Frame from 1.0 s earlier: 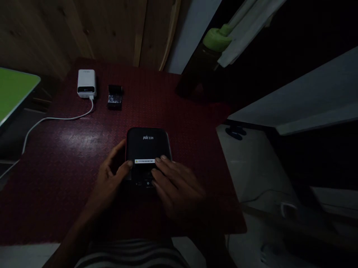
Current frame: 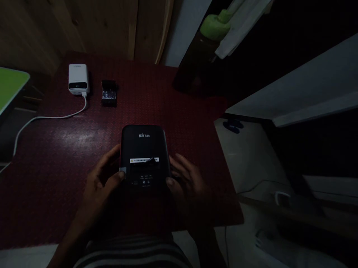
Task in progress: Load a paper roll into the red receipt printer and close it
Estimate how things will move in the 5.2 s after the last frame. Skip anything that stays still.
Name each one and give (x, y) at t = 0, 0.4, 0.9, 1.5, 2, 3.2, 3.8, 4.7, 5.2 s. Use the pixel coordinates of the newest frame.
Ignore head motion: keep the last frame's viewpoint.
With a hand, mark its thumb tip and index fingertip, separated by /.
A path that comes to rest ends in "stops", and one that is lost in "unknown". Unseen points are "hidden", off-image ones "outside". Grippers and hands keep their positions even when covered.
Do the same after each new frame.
black-wrapped paper roll with white end: hidden hidden (144, 154) (141, 148) (138, 147) (174, 139) stops
black-wrapped paper roll with white end: (175, 173) (175, 173) (175, 173) (175, 173) (175, 173) (175, 173) (190, 174) (138, 149) (139, 154)
left hand: (124, 166)/(120, 146) (121, 166)/(117, 146) (124, 165)/(119, 146) (127, 174)/(119, 147) (127, 175)/(118, 148) (126, 173)/(117, 148) (126, 174)/(118, 147) (127, 175)/(118, 148) (112, 126)/(110, 106)
right hand: (166, 177)/(173, 155) (175, 173)/(181, 157) (183, 169)/(184, 158) (142, 148)/(134, 145) (140, 151)/(133, 141) (177, 149)/(179, 136) (185, 179)/(178, 165) (145, 153)/(126, 153) (148, 164)/(141, 169)

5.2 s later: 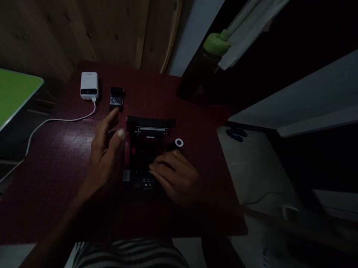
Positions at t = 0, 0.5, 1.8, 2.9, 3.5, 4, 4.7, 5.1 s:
black-wrapped paper roll with white end: (177, 144) (177, 144) (177, 144) (177, 144) (177, 144) (177, 144) (219, 176) (145, 153)
black-wrapped paper roll with white end: (145, 156) hidden hidden (143, 151) (193, 176) (176, 175) stops
left hand: (122, 129)/(121, 111) (135, 158)/(125, 137) (130, 167)/(126, 148) (134, 179)/(124, 150) (134, 177)/(125, 149) (134, 177)/(125, 150) (133, 177)/(125, 149) (134, 180)/(125, 150)
right hand: (153, 166)/(146, 171) (155, 179)/(150, 180) (157, 191)/(167, 172) (145, 153)/(137, 153) (187, 181)/(187, 168) (186, 183)/(186, 163) (205, 174)/(196, 159) (148, 153)/(140, 153)

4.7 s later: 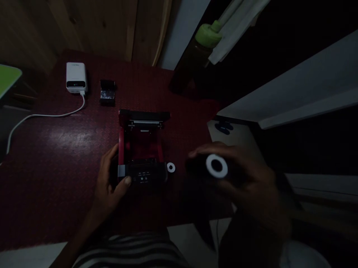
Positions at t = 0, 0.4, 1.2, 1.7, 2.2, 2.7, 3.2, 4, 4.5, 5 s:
black-wrapped paper roll with white end: (211, 165) (139, 148) (140, 150) hidden hidden hidden (144, 155) (140, 146) (159, 148) (172, 137)
left hand: (128, 173)/(118, 144) (129, 175)/(118, 146) (117, 151)/(113, 131) (125, 148)/(118, 133) (126, 154)/(120, 136) (123, 168)/(118, 146) (124, 168)/(120, 145) (124, 173)/(118, 147) stops
right hand: (198, 165)/(190, 150) (142, 148)/(135, 149) (146, 162)/(136, 166) (154, 172)/(145, 169) (150, 172)/(142, 167) (174, 173)/(170, 161) (175, 170)/(169, 159) (138, 142)/(131, 144) (158, 152)/(153, 144) (166, 140)/(168, 134)

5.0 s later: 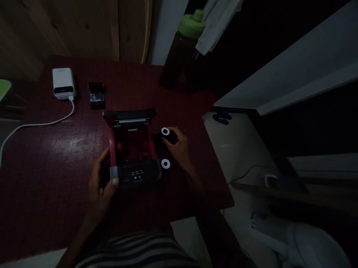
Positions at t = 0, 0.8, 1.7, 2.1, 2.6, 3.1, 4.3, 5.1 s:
black-wrapped paper roll with white end: (165, 165) (181, 165) (133, 148) (132, 151) hidden hidden (133, 151) (140, 152)
left hand: (117, 174)/(109, 148) (117, 174)/(110, 149) (118, 176)/(109, 150) (97, 116)/(103, 105) (119, 156)/(110, 137) (116, 159)/(111, 140) (115, 167)/(111, 145) (122, 174)/(111, 147)
right hand: (159, 137)/(161, 131) (177, 167)/(167, 154) (138, 149)/(116, 151) (134, 161)/(131, 169) (140, 174)/(137, 177) (144, 175)/(141, 170) (161, 169)/(159, 158) (147, 158)/(134, 150)

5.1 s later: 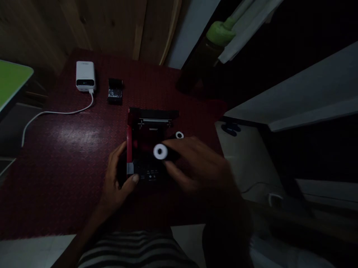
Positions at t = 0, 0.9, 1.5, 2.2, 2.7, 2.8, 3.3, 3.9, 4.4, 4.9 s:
black-wrapped paper roll with white end: (179, 136) (179, 136) (200, 154) (146, 146) (147, 147) (147, 147) hidden hidden hidden hidden
black-wrapped paper roll with white end: (163, 152) (177, 165) stops
left hand: (137, 171)/(128, 142) (136, 170)/(126, 142) (136, 170)/(126, 142) (137, 172)/(127, 142) (137, 171)/(127, 142) (137, 172)/(127, 142) (130, 113)/(133, 104) (137, 152)/(129, 134) (133, 160)/(126, 140) (134, 159)/(128, 140)
right hand: (167, 158)/(156, 149) (194, 161)/(188, 152) (190, 155)/(180, 140) (148, 148)/(140, 149) (152, 146)/(135, 146) (153, 150)/(135, 150) (160, 164)/(152, 167) (160, 175)/(150, 167) (173, 174)/(174, 158) (174, 172)/(175, 155)

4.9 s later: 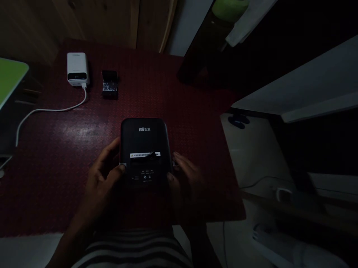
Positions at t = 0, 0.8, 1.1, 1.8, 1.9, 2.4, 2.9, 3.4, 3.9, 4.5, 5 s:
black-wrapped paper roll with white end: hidden (143, 143) (140, 141) (145, 142) (174, 137) (179, 132) stops
black-wrapped paper roll with white end: (174, 164) (174, 164) (174, 164) (174, 164) (174, 164) (174, 164) (176, 164) (163, 161) (141, 143) (142, 145) hidden
left hand: (127, 159)/(122, 139) (130, 170)/(120, 139) (131, 170)/(120, 139) (130, 170)/(120, 138) (130, 170)/(120, 138) (130, 168)/(119, 138) (130, 168)/(120, 138) (129, 170)/(120, 139) (131, 170)/(119, 139) (119, 151)/(116, 129) (126, 127)/(123, 119)
right hand: (170, 172)/(171, 154) (143, 143)/(135, 143) (143, 145)/(135, 142) (154, 145)/(143, 139) (177, 141)/(174, 127) (174, 135)/(178, 129) (178, 168)/(175, 155) (170, 161)/(154, 150) (146, 143)/(138, 145) (143, 157)/(136, 162) (153, 170)/(145, 172)

